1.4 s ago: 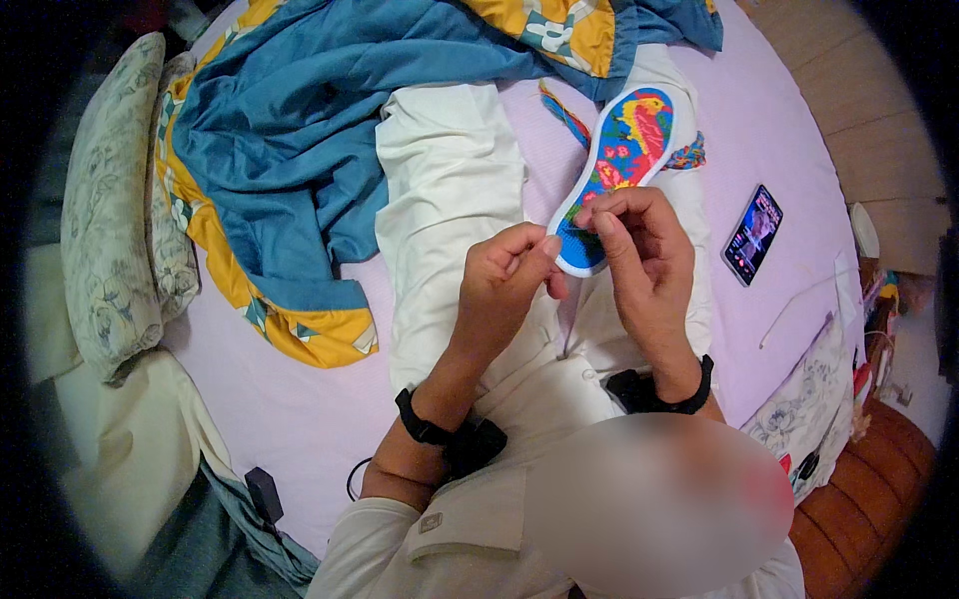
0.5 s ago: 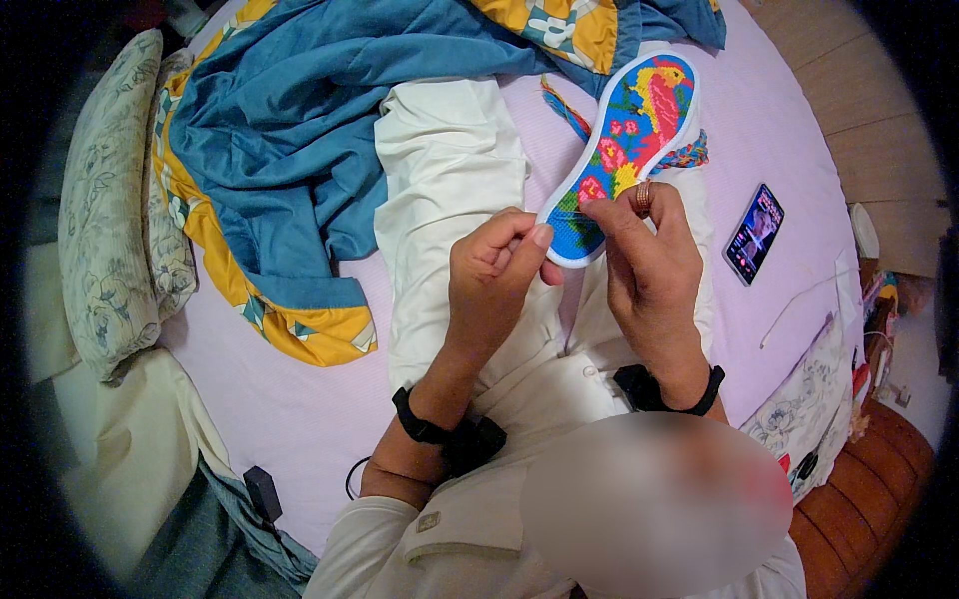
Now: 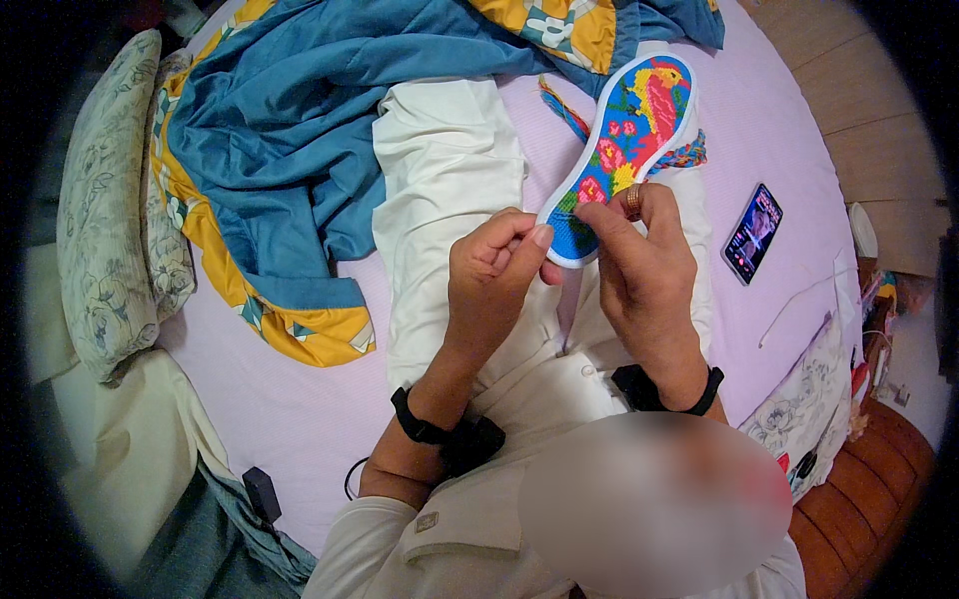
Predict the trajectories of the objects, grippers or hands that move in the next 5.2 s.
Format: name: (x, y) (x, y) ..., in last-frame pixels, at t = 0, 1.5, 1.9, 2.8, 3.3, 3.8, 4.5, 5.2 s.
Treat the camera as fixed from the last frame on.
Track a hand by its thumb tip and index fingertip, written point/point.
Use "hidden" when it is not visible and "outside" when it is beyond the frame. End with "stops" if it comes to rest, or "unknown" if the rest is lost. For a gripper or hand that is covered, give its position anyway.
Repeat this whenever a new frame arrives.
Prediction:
embroidered insole with bird and flower pattern: (619, 156) (685, 186) (658, 177) (461, 116) (469, 119) (471, 118) (674, 198) (639, 178)
sewing needle with blue thread: (569, 213) hidden hidden (549, 203) (534, 213) (533, 214) hidden hidden
left hand: (547, 230)/(556, 231) (557, 251)/(569, 258) (561, 249)/(574, 254) (511, 221)/(515, 238) (515, 224)/(517, 241) (514, 223)/(518, 242) (538, 230)/(548, 252) (538, 225)/(549, 245)
right hand: (604, 247)/(592, 212) (599, 208)/(585, 214) (575, 202)/(582, 193) (569, 215)/(561, 202) (565, 233)/(556, 219) (566, 235)/(556, 217) (575, 255)/(570, 233) (574, 221)/(574, 193)

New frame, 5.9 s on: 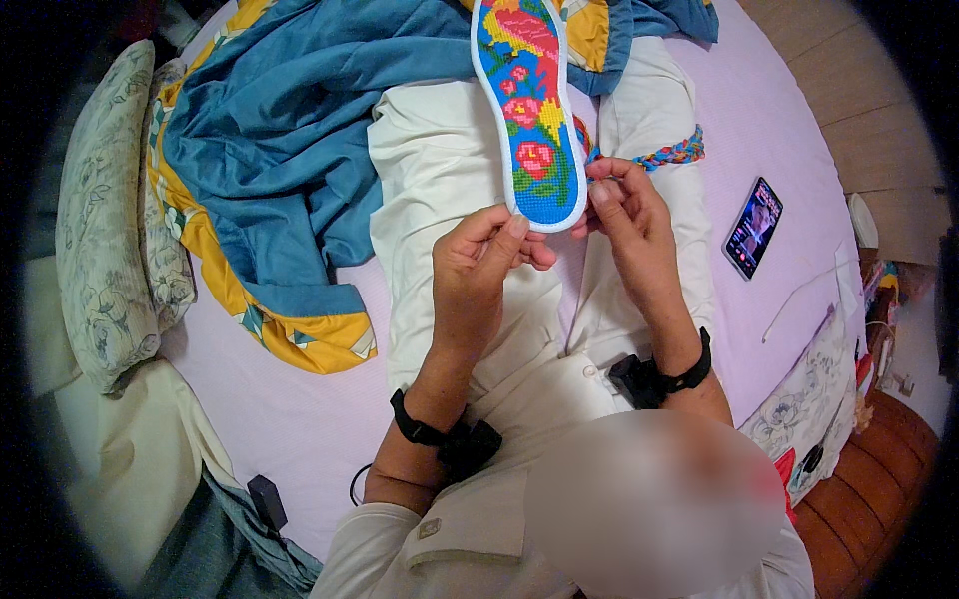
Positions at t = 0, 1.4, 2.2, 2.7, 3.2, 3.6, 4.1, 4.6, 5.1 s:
embroidered insole with bird and flower pattern: (530, 108) (565, 144) (569, 142) (564, 137) (560, 131) (575, 126) (658, 148) (645, 150) (494, 114)
sewing needle with blue thread: hidden (568, 202) (556, 207) (551, 216) (545, 215) hidden hidden hidden (540, 206)
left hand: (519, 221)/(536, 221) (539, 231)/(551, 240) (534, 230)/(545, 235) (531, 231)/(544, 235) (536, 235)/(549, 238) (533, 233)/(546, 237) (554, 257)/(560, 278) (550, 250)/(562, 262) (508, 229)/(512, 240)
right hand: (597, 186)/(589, 170) (590, 194)/(587, 196) (595, 231)/(583, 200) (590, 245)/(577, 209) (575, 257)/(566, 214) (597, 216)/(608, 186) (598, 235)/(565, 228) (585, 226)/(585, 198) (574, 225)/(563, 203)

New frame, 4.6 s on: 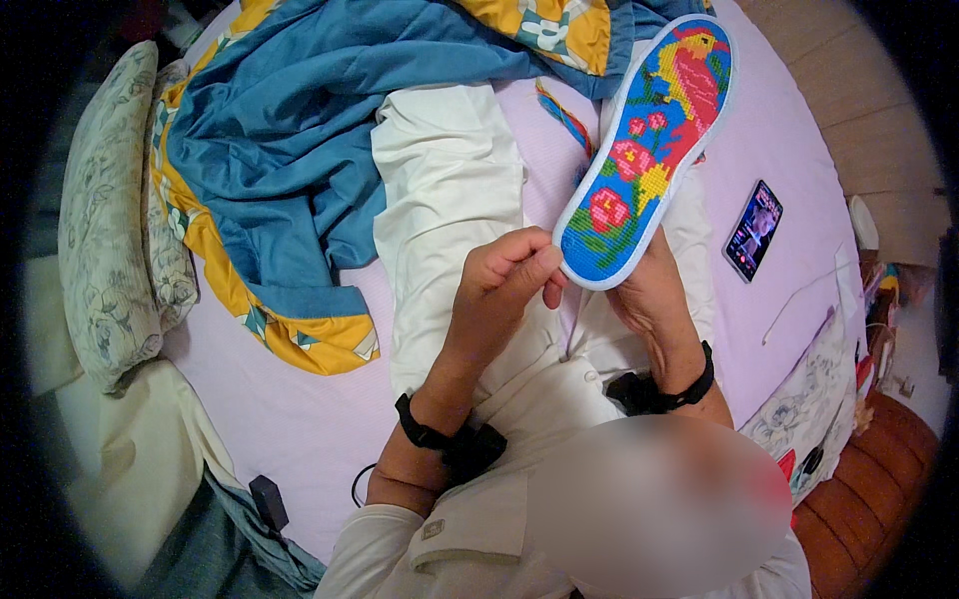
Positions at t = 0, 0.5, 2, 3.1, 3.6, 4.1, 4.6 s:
embroidered insole with bird and flower pattern: (646, 154) (498, 118) (643, 151) (577, 172) stops
sewing needle with blue thread: hidden (543, 209) hidden hidden hidden (570, 219) (558, 220)
left hand: (552, 252)/(564, 264) (511, 232)/(515, 242) (548, 241)/(551, 259) (547, 240)/(548, 259) (544, 238)/(546, 259) (544, 237)/(544, 259) (536, 235)/(541, 252)
right hand: (587, 229)/(587, 201) (576, 228)/(565, 207) (581, 245)/(574, 224) (569, 242)/(567, 223) (565, 228)/(567, 221) (593, 212)/(592, 207) (595, 246)/(583, 218)

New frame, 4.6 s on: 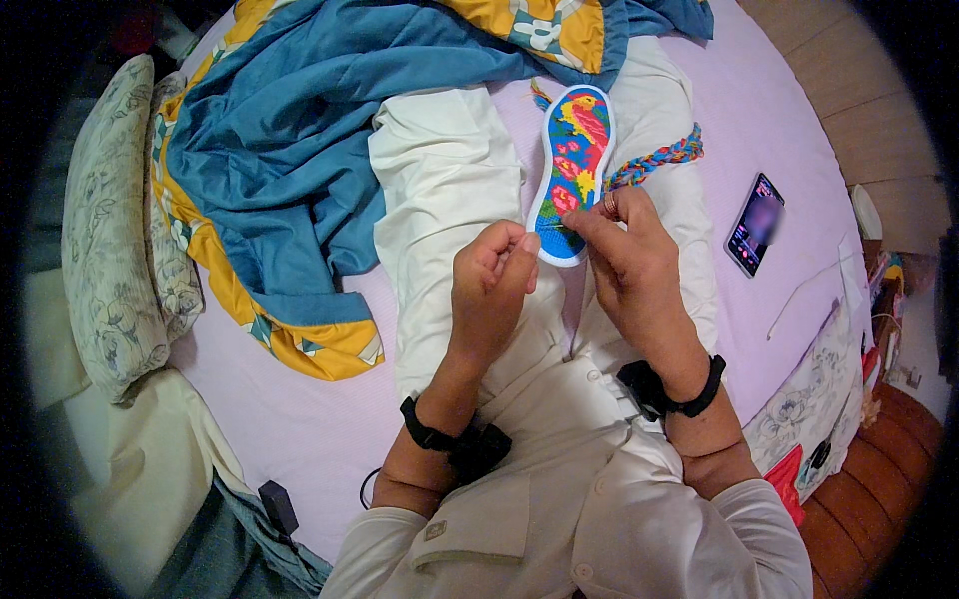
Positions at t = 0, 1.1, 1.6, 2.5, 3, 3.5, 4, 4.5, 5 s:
embroidered insole with bird and flower pattern: (572, 174) (573, 154) (669, 150) (653, 151) (647, 146) (477, 119) (480, 122) (574, 147) (613, 151)
sewing needle with blue thread: (554, 222) hidden hidden hidden hidden (533, 219) (520, 223) hidden hidden
left hand: (534, 237)/(540, 254) (538, 247)/(541, 256) (543, 259)/(552, 273) (541, 246)/(553, 256) (542, 243)/(554, 255) (500, 235)/(501, 250) (495, 238)/(498, 252) (526, 235)/(546, 249) (532, 236)/(532, 259)
right hand: (593, 247)/(579, 219) (555, 258)/(541, 228) (584, 238)/(560, 236) (580, 229)/(583, 195) (553, 243)/(561, 211) (551, 233)/(552, 219) (546, 269)/(536, 231) (575, 257)/(561, 242) (618, 211)/(611, 188)

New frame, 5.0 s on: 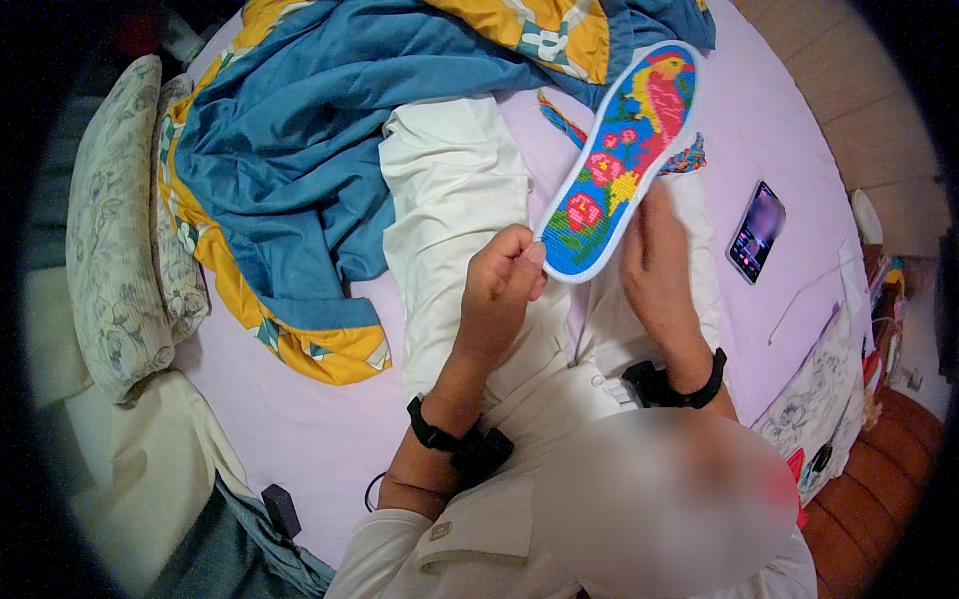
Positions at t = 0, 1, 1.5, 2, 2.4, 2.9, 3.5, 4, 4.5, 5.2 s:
embroidered insole with bird and flower pattern: (619, 162) (609, 179) (586, 165) (583, 167) (578, 165) (602, 141) (677, 170) (640, 174) (635, 174) (486, 140)
sewing needle with blue thread: hidden (581, 233) (561, 229) (559, 234) hidden hidden hidden hidden hidden (534, 226)
left hand: (540, 244)/(540, 266) (541, 245)/(544, 266) (531, 240)/(533, 260) (532, 243)/(534, 262) (538, 249)/(532, 262) (530, 245)/(540, 261) (551, 264)/(560, 274) (553, 256)/(562, 268) (552, 254)/(559, 268) (513, 240)/(510, 252)
right hand: (623, 220)/(617, 197) (595, 229)/(598, 222) (599, 256)/(585, 228) (594, 266)/(581, 232) (584, 272)/(569, 237) (642, 205)/(640, 197) (593, 236)/(575, 230) (596, 224)/(585, 206) (579, 233)/(587, 207) (562, 243)/(553, 224)

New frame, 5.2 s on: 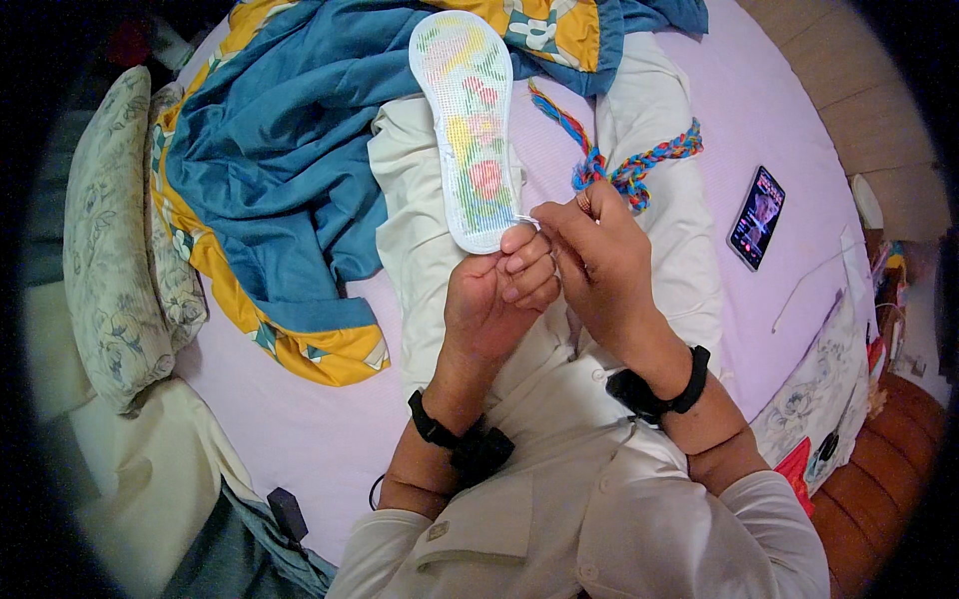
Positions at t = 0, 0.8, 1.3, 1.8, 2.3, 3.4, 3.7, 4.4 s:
embroidered insole with bird and flower pattern: (474, 132) (484, 125) (502, 123) (502, 126) (504, 127) (592, 154) (603, 168) (582, 170)
sewing needle with blue thread: (526, 219) (527, 220) (532, 224) (532, 225) (532, 227) hidden hidden (567, 218)
left hand: (505, 233)/(503, 245) (505, 234)/(507, 247) (507, 237)/(512, 251) (507, 237)/(515, 251) (506, 236)/(513, 254) (528, 232)/(531, 256) (536, 236)/(541, 258) (529, 230)/(533, 249)
right hand: (556, 234)/(546, 216) (550, 245)/(547, 223) (557, 246)/(550, 227) (562, 239)/(550, 225) (564, 237)/(553, 226) (620, 201)/(615, 178) (565, 242)/(563, 226) (592, 222)/(585, 206)

